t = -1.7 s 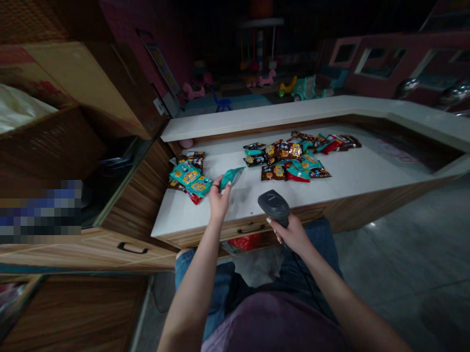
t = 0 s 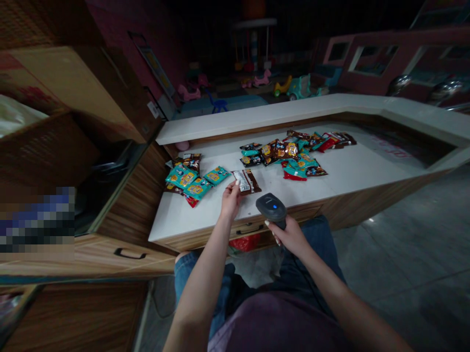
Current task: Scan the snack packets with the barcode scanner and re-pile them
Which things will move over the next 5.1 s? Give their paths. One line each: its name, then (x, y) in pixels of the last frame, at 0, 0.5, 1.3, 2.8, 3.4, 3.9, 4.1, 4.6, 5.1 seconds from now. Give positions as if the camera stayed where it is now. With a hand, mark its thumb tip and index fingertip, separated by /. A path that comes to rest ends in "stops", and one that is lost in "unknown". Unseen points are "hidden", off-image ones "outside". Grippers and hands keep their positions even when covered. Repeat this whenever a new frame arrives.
gray barcode scanner: (272, 209) (272, 210) (274, 210) (275, 211) (277, 209) (285, 207) (283, 207) (275, 207) (275, 202)
brown snack packet: (246, 182) (256, 182) hidden (240, 178) (213, 167) stops
black snack packet: (251, 160) (251, 160) (251, 160) (251, 160) (251, 160) (253, 160) (249, 165) (246, 184) (250, 185)
left hand: (239, 181)/(239, 182) (251, 181)/(240, 181) unknown
right hand: (265, 222)/(272, 225) (266, 223)/(272, 227) (269, 223)/(274, 226) (269, 224)/(276, 227) (271, 222)/(277, 225) (279, 219)/(285, 224) (277, 219)/(283, 223) (269, 221)/(275, 224) (269, 215)/(276, 220)

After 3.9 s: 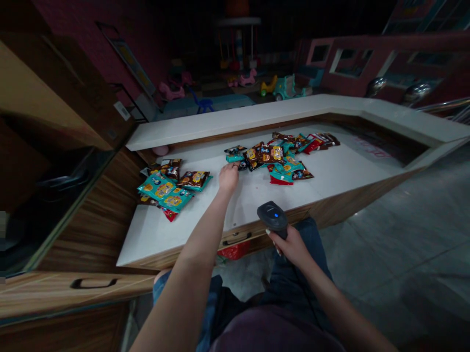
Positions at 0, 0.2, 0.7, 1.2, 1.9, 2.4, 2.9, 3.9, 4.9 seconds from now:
gray barcode scanner: (272, 217) (270, 217) (262, 219) (261, 214) (264, 217) (265, 215) (265, 214) (264, 213) (264, 217)
black snack packet: (238, 166) (233, 173) (231, 194) (234, 195) (197, 175) (193, 179) stops
teal snack packet: (235, 158) (235, 158) (235, 158) (235, 158) (235, 158) (235, 158) (238, 160) (234, 193) (169, 185)
left hand: (238, 173)/(243, 166) (235, 178)/(234, 169) (228, 196)/(222, 191) (230, 197)/(225, 192) (196, 185)/(195, 174) (219, 175)/(221, 164) (232, 167)/(236, 161) (224, 197)/(224, 191) (172, 191)/(169, 182)
right hand: (266, 232)/(273, 235) (264, 232)/(270, 235) (255, 235)/(262, 237) (255, 230)/(262, 233) (258, 233)/(264, 235) (259, 230)/(265, 232) unknown

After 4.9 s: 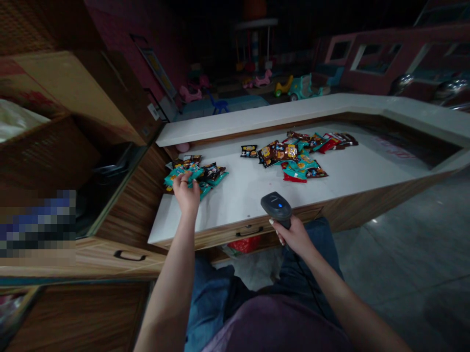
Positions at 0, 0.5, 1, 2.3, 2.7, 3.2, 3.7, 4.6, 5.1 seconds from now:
gray barcode scanner: (277, 208) (280, 204) (287, 205) (264, 207) (271, 210) (283, 211) (303, 207) (279, 213) (277, 214)
black snack packet: (249, 152) (249, 152) (249, 150) (246, 185) (235, 184) (224, 191) stops
brown snack packet: (286, 152) (286, 152) (286, 152) (286, 152) (286, 152) (286, 152) (286, 149) (251, 182) (252, 183)
left hand: (194, 180)/(192, 172) (243, 165)/(243, 153) (248, 159)/(251, 152) (247, 194)/(243, 187) (234, 191)/(230, 184) (229, 201)/(232, 190) (281, 161)/(290, 150) (250, 187)/(247, 187) (251, 188)/(247, 188)
right hand: (270, 222)/(275, 225) (273, 217)/(279, 222) (280, 218)/(286, 222) (260, 222)/(267, 226) (266, 224)/(273, 228) (277, 225)/(282, 228) (293, 219)/(300, 228) (274, 227)/(280, 230) (272, 229)/(279, 232)

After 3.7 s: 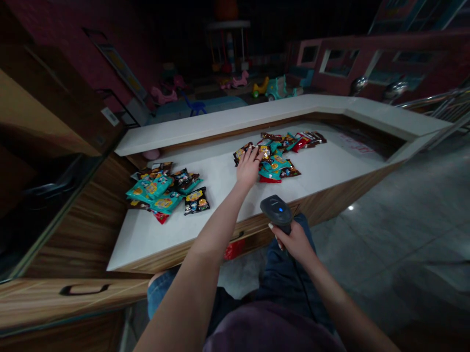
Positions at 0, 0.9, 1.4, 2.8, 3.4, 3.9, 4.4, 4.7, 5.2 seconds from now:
gray barcode scanner: (277, 211) (255, 220) (253, 221) (271, 210) (259, 213) (257, 206) (259, 206) (261, 209) (266, 205)
brown snack packet: (259, 153) (225, 190) (227, 191) (196, 197) (196, 197) (196, 197) (196, 197) hidden hidden
brown snack packet: (240, 159) (240, 159) (240, 159) (239, 156) (226, 184) (230, 192) (231, 191) (198, 188) (193, 199)
left hand: (256, 165)/(263, 154) (223, 196)/(222, 195) (225, 197)/(223, 196) (242, 166)/(240, 155) (223, 187)/(222, 187) (231, 195)/(229, 190) (233, 196)/(229, 190) (198, 198)/(197, 184) (233, 184)/(233, 169)
right hand: (268, 225)/(276, 233) (249, 237)/(257, 238) (248, 238)/(256, 240) (264, 224)/(272, 229) (253, 229)/(260, 231) (250, 222)/(257, 225) (252, 222)/(259, 226) (253, 224)/(261, 226) (259, 217)/(266, 221)

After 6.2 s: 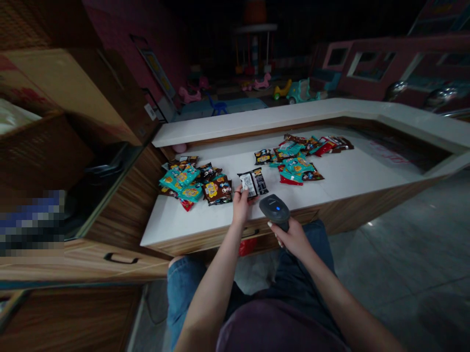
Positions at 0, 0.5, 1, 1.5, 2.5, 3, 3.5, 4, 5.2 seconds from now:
gray barcode scanner: (275, 210) (271, 214) (278, 212) (278, 211) (288, 207) (280, 208) (275, 207) (278, 208) (303, 209)
brown snack packet: (217, 191) (217, 191) (218, 187) (219, 183) (216, 175) stops
black snack packet: (253, 183) (252, 184) (222, 172) (210, 172) (208, 166) stops
black snack packet: (264, 156) (264, 156) (264, 156) (264, 156) (261, 156) (248, 181) (248, 183) (248, 184) (230, 188)
left hand: (248, 187)/(246, 184) (246, 188)/(246, 185) (220, 187)/(220, 174) (221, 190)/(208, 173) (264, 165)/(264, 156) (241, 180)/(240, 181) (244, 185)/(240, 186) (244, 186)/(241, 184) (304, 172)/(302, 160)
right hand: (268, 224)/(274, 226) (266, 229)/(272, 230) (272, 227)/(278, 231) (271, 224)/(278, 229) (282, 220)/(287, 224) (273, 223)/(279, 226) (269, 220)/(275, 224) (273, 222)/(278, 225) (295, 220)/(301, 227)

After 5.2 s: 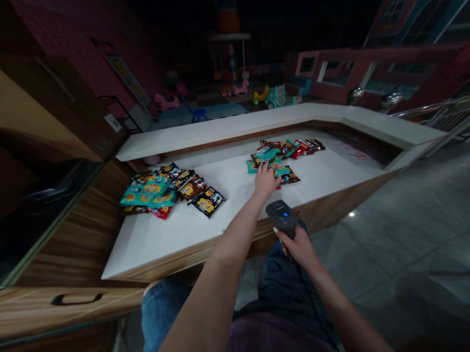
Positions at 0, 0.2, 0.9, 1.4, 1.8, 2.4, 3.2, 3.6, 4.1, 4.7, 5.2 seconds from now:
gray barcode scanner: (282, 216) (278, 217) (263, 219) (255, 224) (261, 220) (263, 218) (276, 217) (265, 216) (265, 211) (265, 215) (262, 217)
teal snack packet: (278, 169) (275, 169) (234, 192) (228, 190) (222, 189) (200, 192) stops
teal snack packet: hidden hidden (268, 179) (268, 179) (268, 179) (268, 179) (265, 177) (237, 189) (233, 190) (230, 191) (168, 198)
left hand: (282, 177)/(279, 165) (276, 176)/(272, 165) (228, 195)/(228, 195) unknown

